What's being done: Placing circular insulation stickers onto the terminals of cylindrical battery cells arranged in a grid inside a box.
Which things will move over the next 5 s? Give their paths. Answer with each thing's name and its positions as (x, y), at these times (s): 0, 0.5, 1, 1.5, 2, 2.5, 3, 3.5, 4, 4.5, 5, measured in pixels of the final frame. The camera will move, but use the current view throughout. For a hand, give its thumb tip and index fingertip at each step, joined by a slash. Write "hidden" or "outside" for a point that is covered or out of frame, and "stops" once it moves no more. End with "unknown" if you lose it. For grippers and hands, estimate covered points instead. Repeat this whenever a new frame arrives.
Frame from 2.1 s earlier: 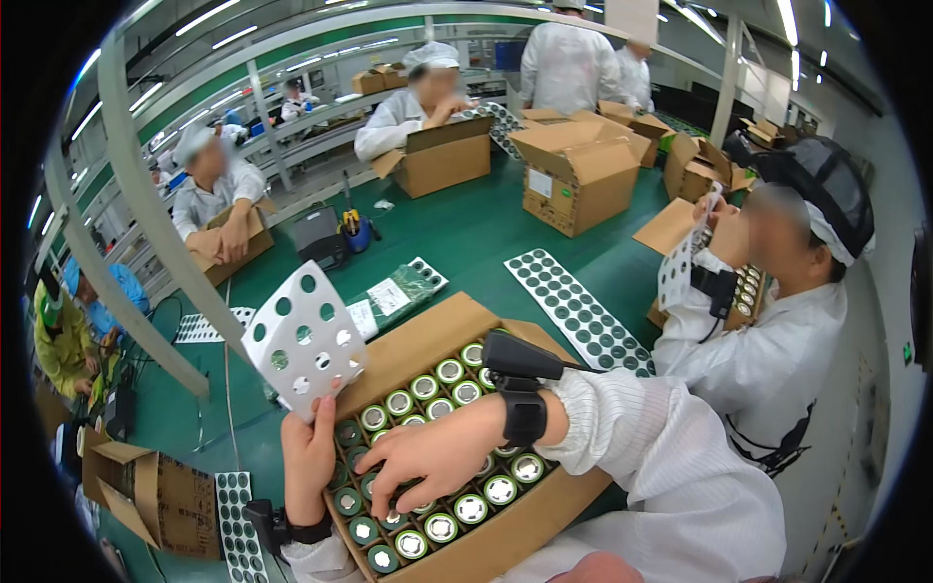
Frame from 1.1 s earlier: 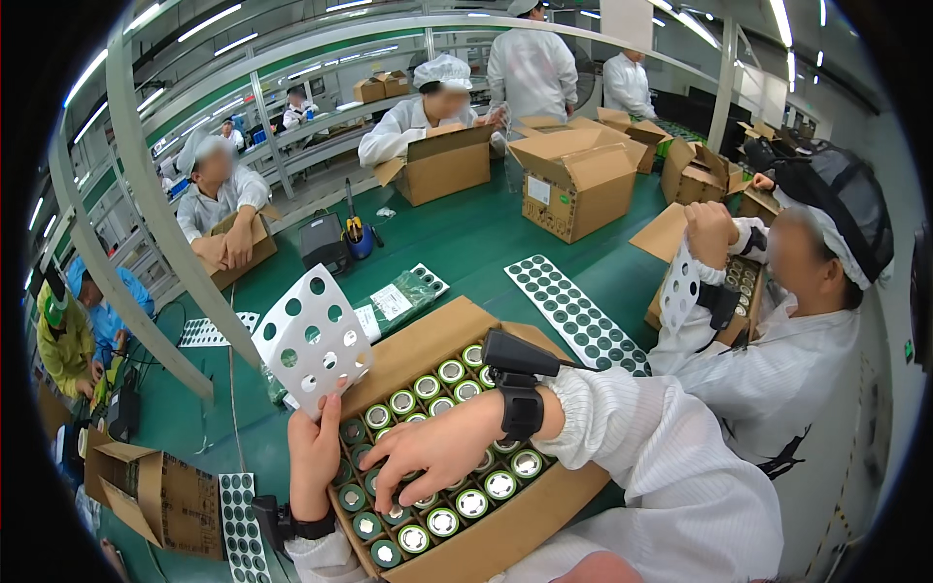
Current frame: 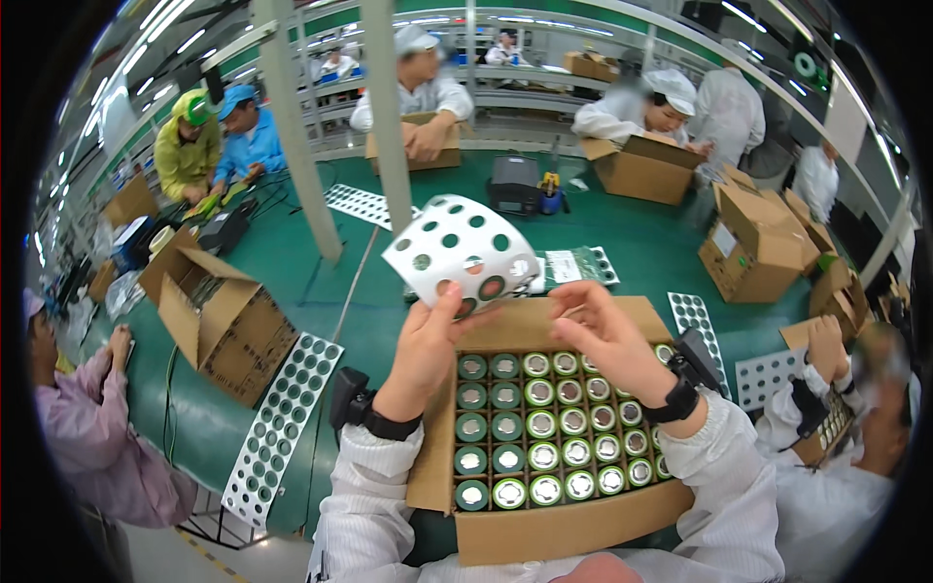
white backing sheet with green ring stickers: (461, 255) (505, 269) (561, 257) (549, 268) (575, 262) (586, 247) (578, 244) (563, 248) (559, 227) (582, 212) (487, 249)
left hand: (451, 285)/(474, 266) (508, 325)/(521, 299) (501, 311)/(510, 303) (500, 312)/(510, 308) (498, 316)/(500, 309) (476, 309)/(477, 307) (464, 298)/(469, 279) (473, 314)/(464, 274) (440, 309)/(433, 273) (414, 272)/(410, 235) (415, 288)/(433, 278)
right hand: (559, 327)/(555, 294) (566, 310)/(554, 311) (612, 275)/(593, 283) (601, 280)/(583, 292) (646, 255)/(619, 258) (676, 256)/(647, 248) (664, 252)/(635, 249) (687, 247)/(661, 238) (675, 239)/(649, 232) (639, 251)/(604, 248) (556, 290)/(544, 304)

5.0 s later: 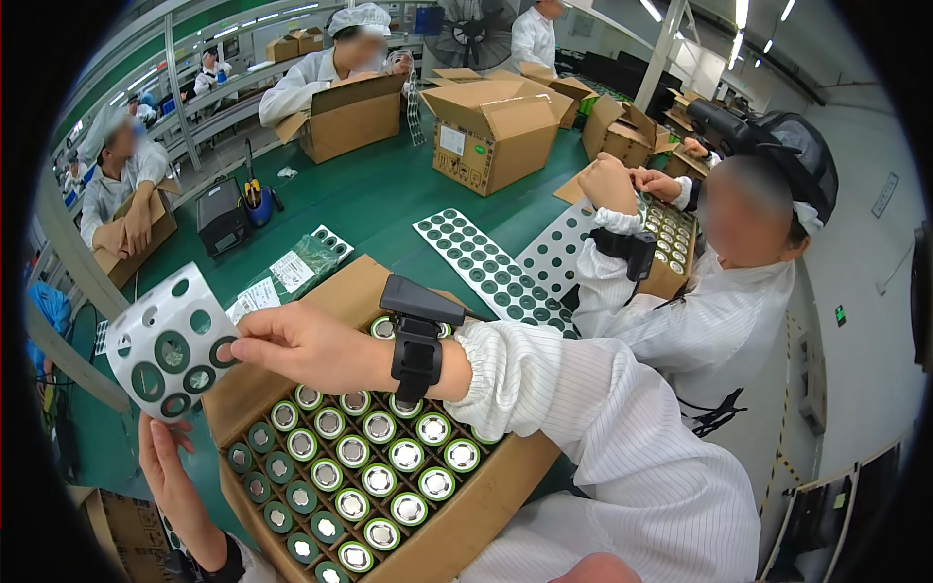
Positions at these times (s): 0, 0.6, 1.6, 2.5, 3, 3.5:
white backing sheet with green ring stickers: (172, 343) (187, 352) (180, 368) (216, 372) (222, 385) (217, 378)
left hand: (156, 421)/(166, 395) (167, 413)/(177, 382) (173, 405)/(182, 373) (229, 398)/(248, 371) (239, 396)/(253, 377) (236, 400)/(244, 375)
right hand: (238, 344)/(246, 359) (245, 353)/(265, 365) (255, 352)/(242, 326) (257, 376)/(242, 363) (268, 381)/(259, 374) (266, 385)/(263, 379)

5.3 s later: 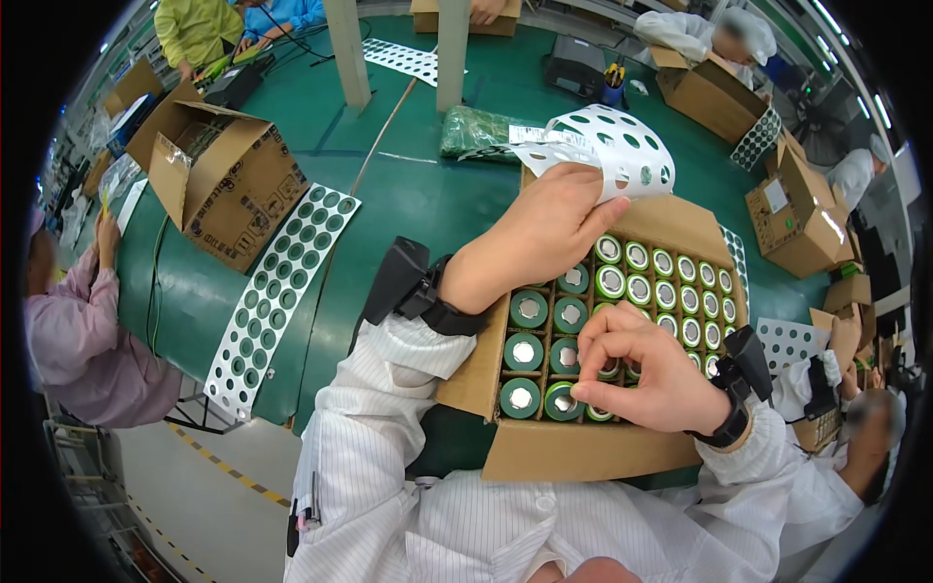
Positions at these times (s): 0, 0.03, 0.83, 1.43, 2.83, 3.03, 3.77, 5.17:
left hand: (624, 205)/(599, 207) (622, 203)/(603, 202) (619, 203)/(622, 189) (619, 204)/(622, 190) (618, 205)/(601, 204) (619, 206)/(600, 206) (614, 204)/(615, 194) (595, 186)/(600, 174)
right hand: (578, 397)/(593, 388) (578, 397)/(594, 388) (579, 394)/(597, 387) (578, 395)/(594, 387) (598, 411)/(567, 395) (599, 411)/(571, 396) (604, 461)/(582, 423) (579, 458)/(547, 397)

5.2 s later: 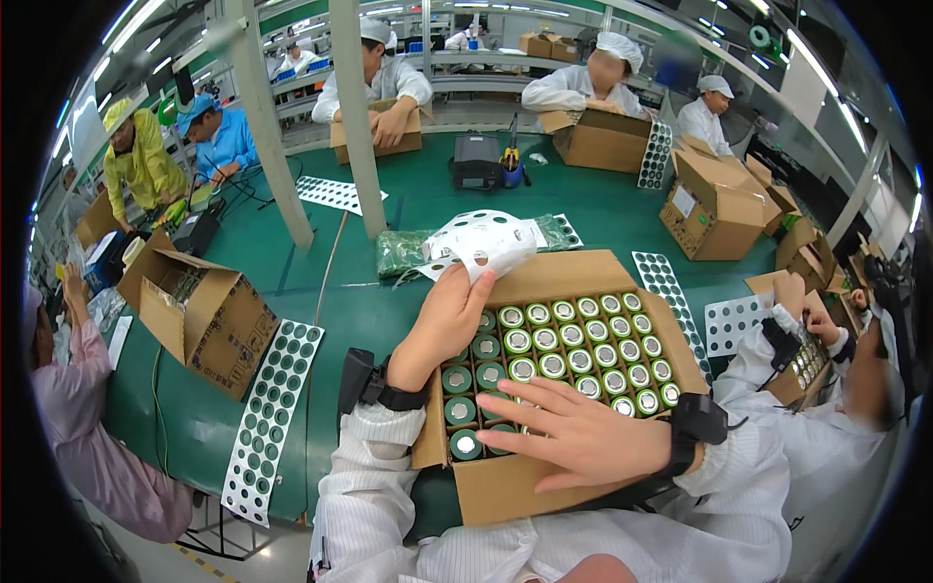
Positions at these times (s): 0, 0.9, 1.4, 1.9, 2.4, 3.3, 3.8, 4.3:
white backing sheet with green ring stickers: (481, 243) (490, 230) (448, 214) (460, 217) (464, 226) (463, 230) (472, 231) (460, 231)
left hand: (489, 271)/(496, 259) (467, 247)/(481, 247) (446, 278)/(439, 246) (447, 304)/(450, 251) (450, 295)/(452, 243) (441, 305)/(447, 260) (444, 305)/(459, 254) (428, 304)/(446, 255)
right hand: (543, 483)/(487, 436) (507, 482)/(423, 450) (475, 377)/(446, 350) (446, 384)/(420, 354) (433, 367)/(419, 358) (463, 355)/(452, 335) (454, 360)/(437, 341) (462, 361)/(452, 345)

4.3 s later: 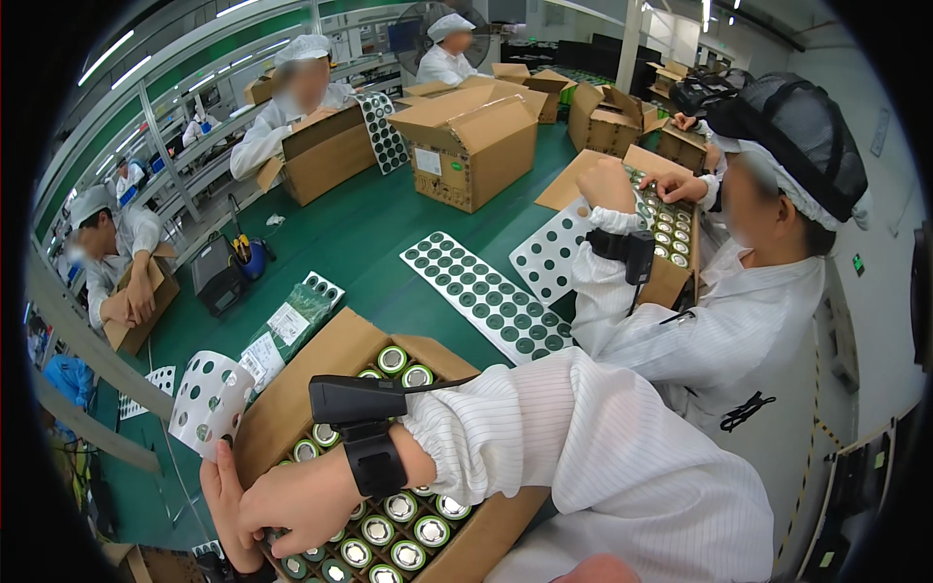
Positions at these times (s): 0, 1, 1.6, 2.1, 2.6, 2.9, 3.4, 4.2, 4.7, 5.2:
left hand: (243, 487)/(216, 439) (252, 480)/(228, 444) (249, 483)/(224, 443) (252, 483)/(225, 440) (249, 478)/(221, 432) (247, 480)/(217, 433) (232, 498)/(199, 451) (234, 439)/(237, 415) (238, 436)/(241, 410) (242, 430)/(248, 408)
right hand: (282, 553)/(269, 539) (278, 568)/(262, 560) (275, 567)/(264, 561) (282, 572)/(268, 566) (294, 554)/(277, 549) (296, 561)/(277, 556) (272, 555)/(266, 549) (291, 548)/(265, 540) (303, 553)/(276, 546) (299, 548)/(277, 540)

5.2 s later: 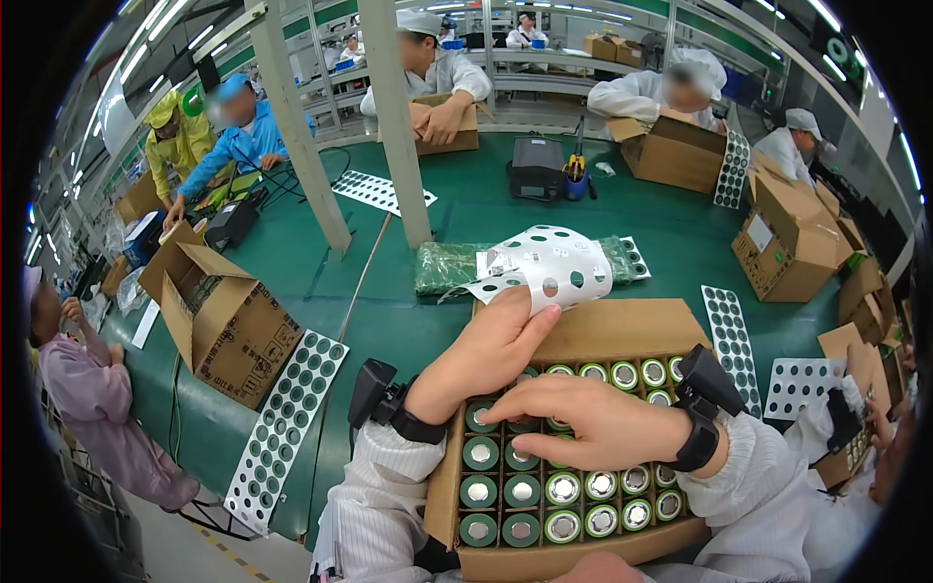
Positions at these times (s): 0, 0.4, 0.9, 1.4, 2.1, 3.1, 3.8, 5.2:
left hand: (553, 311)/(560, 297) (541, 316)/(551, 301) (508, 303)/(501, 317) (517, 306)/(510, 315) (509, 307)/(514, 305) (509, 305)/(522, 301) (520, 310)/(527, 304) (522, 312)/(529, 303)
right hand: (519, 446)/(495, 421) (513, 450)/(488, 425) (490, 446)/(472, 428) (497, 452)/(477, 436) (488, 455)/(472, 434) (489, 442)/(471, 424) (500, 454)/(482, 430) (501, 448)/(486, 427)

